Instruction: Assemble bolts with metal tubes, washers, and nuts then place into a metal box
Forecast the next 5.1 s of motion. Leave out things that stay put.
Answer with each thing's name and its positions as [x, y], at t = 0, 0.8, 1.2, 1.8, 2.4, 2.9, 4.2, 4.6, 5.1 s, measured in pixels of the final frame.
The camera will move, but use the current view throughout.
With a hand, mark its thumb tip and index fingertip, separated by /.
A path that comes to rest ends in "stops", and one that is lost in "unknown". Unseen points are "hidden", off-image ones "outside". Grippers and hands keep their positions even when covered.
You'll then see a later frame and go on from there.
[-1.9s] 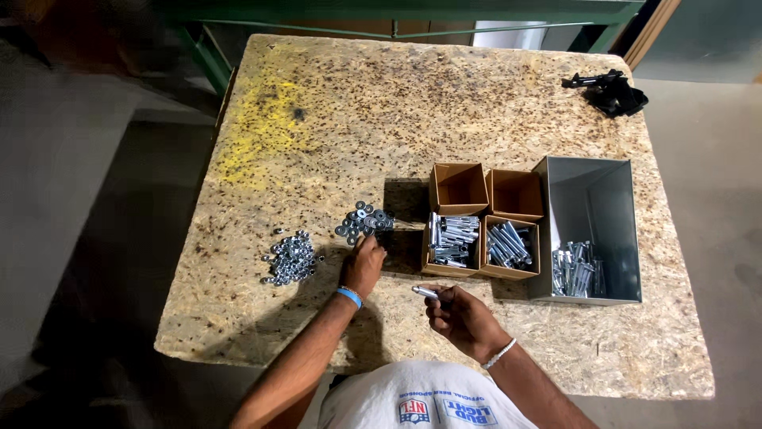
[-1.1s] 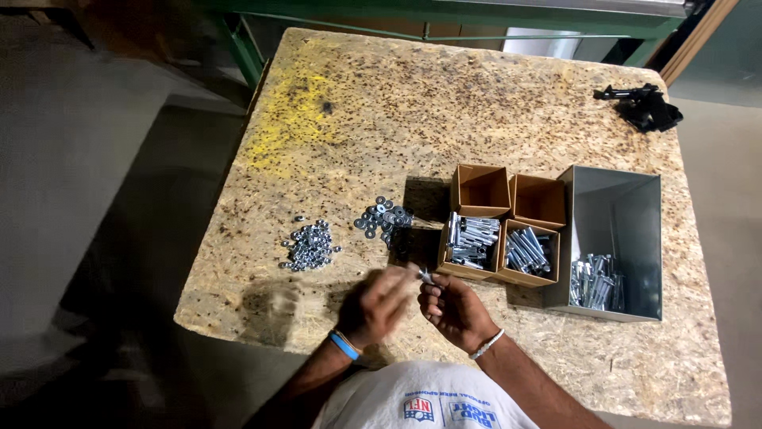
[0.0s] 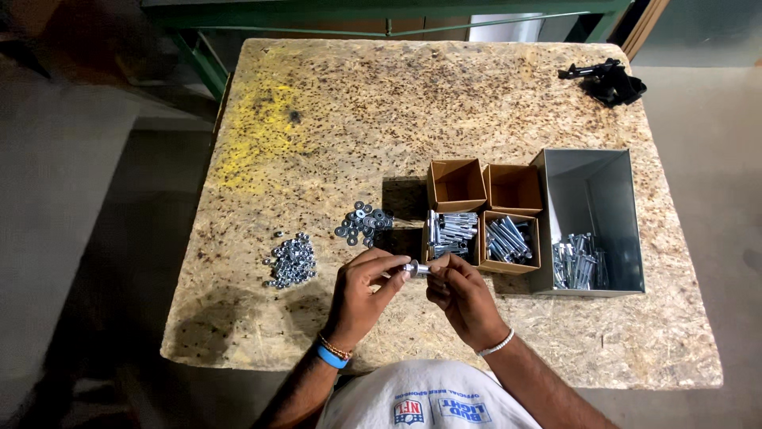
steel bolt with metal tube: [423, 269] [426, 272] [427, 275] [425, 277] [557, 243] [555, 254] hidden hidden hidden
steel bolt: hidden hidden hidden hidden hidden hidden [539, 237] [509, 260] [462, 262]
left hand: [408, 273]/[410, 260] [411, 281]/[415, 257] [409, 271]/[412, 264] [407, 271]/[406, 274] [400, 272]/[404, 268] [394, 269]/[398, 275] [453, 232]/[445, 213] [449, 232]/[447, 224] [424, 257]/[416, 249]
right hand: [433, 271]/[433, 270] [432, 272]/[432, 272] [431, 273]/[432, 273] [427, 276]/[430, 276] [562, 242]/[561, 240] [543, 248]/[552, 243] [550, 237]/[548, 246] [513, 265]/[515, 259] [471, 265]/[476, 261]

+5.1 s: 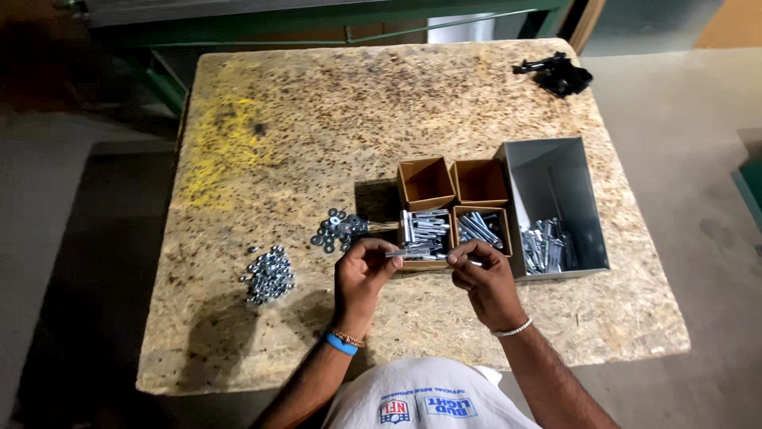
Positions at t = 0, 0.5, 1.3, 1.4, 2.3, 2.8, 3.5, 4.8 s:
steel bolt: [438, 257] [414, 288] [423, 276] [425, 275] [399, 279] [406, 288] [416, 291] [406, 283]
metal tube: [407, 253] [394, 288] [417, 273] [419, 273] [399, 279] [407, 289] [417, 292] [401, 284]
flat steel washer: hidden hidden hidden hidden [386, 278] [395, 282] [405, 284] [390, 284]
left hand: [401, 256]/[392, 249] [407, 291]/[397, 279] [329, 232]/[335, 227] [332, 238]/[333, 235] [382, 283]/[381, 276] [320, 282]/[322, 279] [292, 284]/[289, 287] [384, 291]/[381, 278]
right hand: [447, 259]/[451, 255] [409, 283]/[399, 280] [429, 271]/[427, 274] [433, 269]/[430, 274] [402, 278]/[413, 285] [406, 286]/[417, 293] [414, 289]/[426, 295] [398, 287]/[403, 283]

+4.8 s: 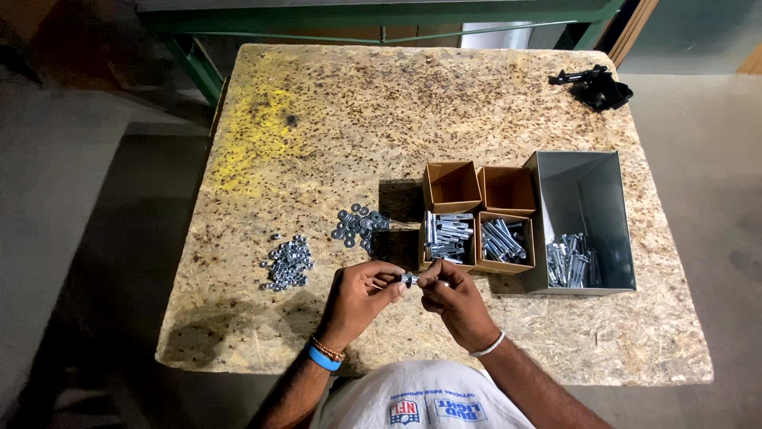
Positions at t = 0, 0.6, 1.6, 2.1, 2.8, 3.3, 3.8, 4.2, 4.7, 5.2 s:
left hand: [405, 286]/[403, 273] [403, 274]/[403, 259] [306, 312]/[298, 314] [293, 326]/[290, 326] [304, 340]/[310, 328] [334, 312]/[335, 313] [402, 289]/[398, 273] [402, 289]/[395, 279] [397, 291]/[400, 278] [395, 285]/[401, 273]
right hand: [418, 284]/[423, 280] [418, 280]/[424, 280] [430, 273]/[426, 281] [424, 277]/[426, 284] [420, 278]/[423, 282] [416, 281]/[420, 284] [415, 284]/[421, 288] [412, 292]/[420, 288] [412, 288]/[422, 290] [415, 284]/[426, 287]

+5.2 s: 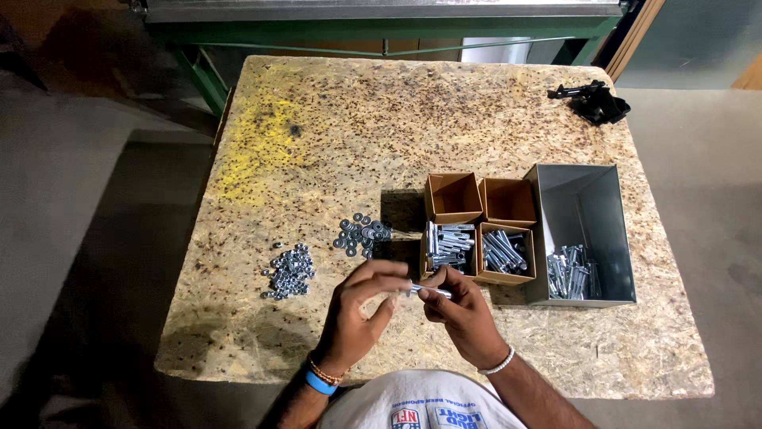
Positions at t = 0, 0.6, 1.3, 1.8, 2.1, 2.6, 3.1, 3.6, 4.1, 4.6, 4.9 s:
steel bolt: hidden hidden hidden hidden hidden hidden hidden [523, 250] [482, 267] [411, 294] [416, 286]
metal tube: hidden hidden hidden hidden hidden hidden hidden hidden [429, 264] [399, 295] [412, 285]
left hand: [403, 295]/[409, 282] [389, 296]/[404, 283] [415, 298]/[406, 305] [410, 284]/[408, 290] [396, 277]/[391, 292] [402, 279]/[397, 294] [444, 263]/[439, 260] [446, 241]/[446, 239] [419, 265]/[422, 259] [403, 297]/[403, 282] [375, 269]/[371, 265]
right hand: [422, 294]/[433, 297] [421, 293]/[434, 296] [432, 297]/[435, 303] [512, 278]/[506, 271] [562, 280]/[567, 275] [506, 256]/[514, 250] [507, 255]/[509, 250] [520, 250]/[522, 248] [479, 263]/[479, 263] [416, 291]/[406, 287] [424, 286]/[428, 292]

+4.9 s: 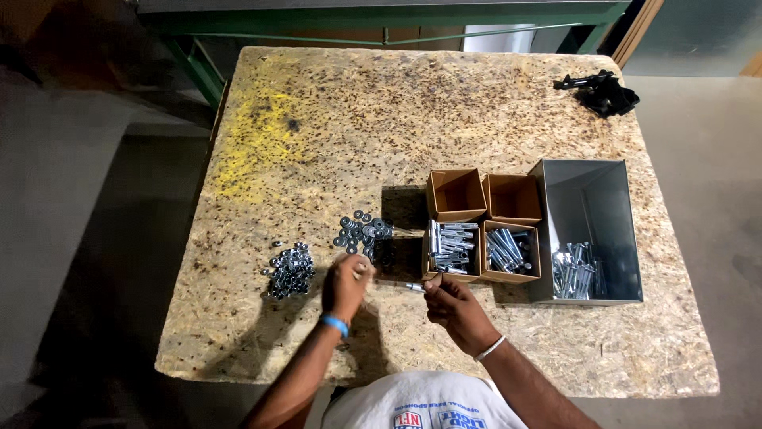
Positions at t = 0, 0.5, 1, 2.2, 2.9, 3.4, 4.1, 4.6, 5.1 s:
steel bolt: [420, 288] [423, 288] [414, 281] [406, 296] [424, 306] [416, 316] [430, 313] [433, 305] [429, 302]
metal tube: [416, 287] [418, 286] [410, 280] [406, 296] [424, 306] [414, 314] [428, 313] [429, 305] [424, 302]
flat steel washer: hidden hidden [403, 277] [401, 290] [418, 299] [404, 311] [418, 310] [418, 304] [413, 301]
steel hex nut: hidden hidden hidden hidden hidden [397, 311] [413, 311] [413, 303] [408, 302]
left hand: [377, 270]/[373, 265] [352, 251]/[349, 252] [400, 272]/[401, 265] [315, 280]/[309, 274] [320, 271]/[311, 272] [397, 319]/[400, 307] [414, 320]/[415, 305] [415, 308]/[416, 298] [412, 309]/[412, 294]
right hand: [428, 288]/[432, 295] [430, 286]/[435, 294] [419, 279]/[426, 287] [412, 291]/[417, 304] [430, 304]/[435, 315] [427, 312]/[429, 324] [440, 312]/[444, 322] [444, 306]/[450, 315] [432, 307]/[436, 309]

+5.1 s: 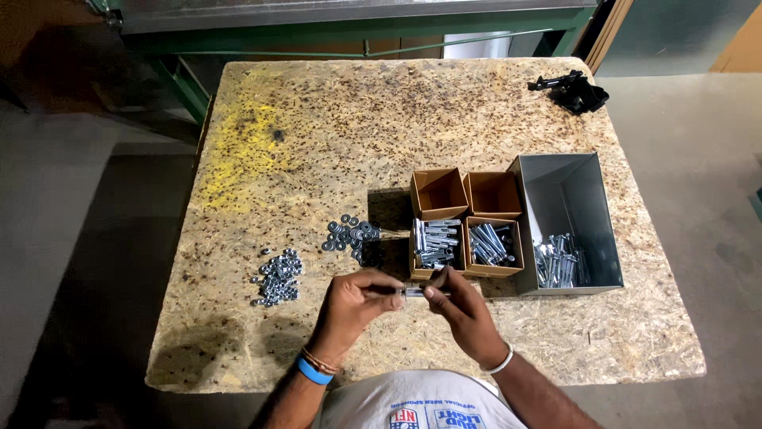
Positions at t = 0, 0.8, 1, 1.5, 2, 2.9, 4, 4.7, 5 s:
steel bolt: [419, 292] [421, 284] [422, 288] [437, 297] hidden hidden hidden hidden hidden
metal tube: [414, 292] [417, 284] [419, 288] [437, 297] hidden hidden hidden hidden hidden
flat steel washer: [404, 292] [408, 283] [408, 286] [428, 292] hidden hidden hidden hidden hidden
steel hex nut: [399, 292] [403, 283] [404, 286] [424, 290] hidden hidden hidden hidden hidden
steel bolt: hidden hidden hidden hidden hidden hidden [508, 272] [460, 275] [424, 288]
left hand: [403, 298]/[402, 285] [402, 276]/[399, 277] [402, 288]/[407, 278] [430, 293]/[417, 300] [419, 279]/[417, 284] [405, 282]/[401, 293] [434, 241]/[431, 237] [411, 279]/[411, 270] [406, 297]/[405, 283]
right hand: [422, 296]/[427, 298] [428, 284]/[435, 292] [429, 287]/[435, 294] [449, 291]/[452, 299] [543, 266]/[545, 258] [498, 252]/[508, 248] [523, 275]/[517, 274] [450, 276]/[452, 270] [435, 284]/[426, 286]

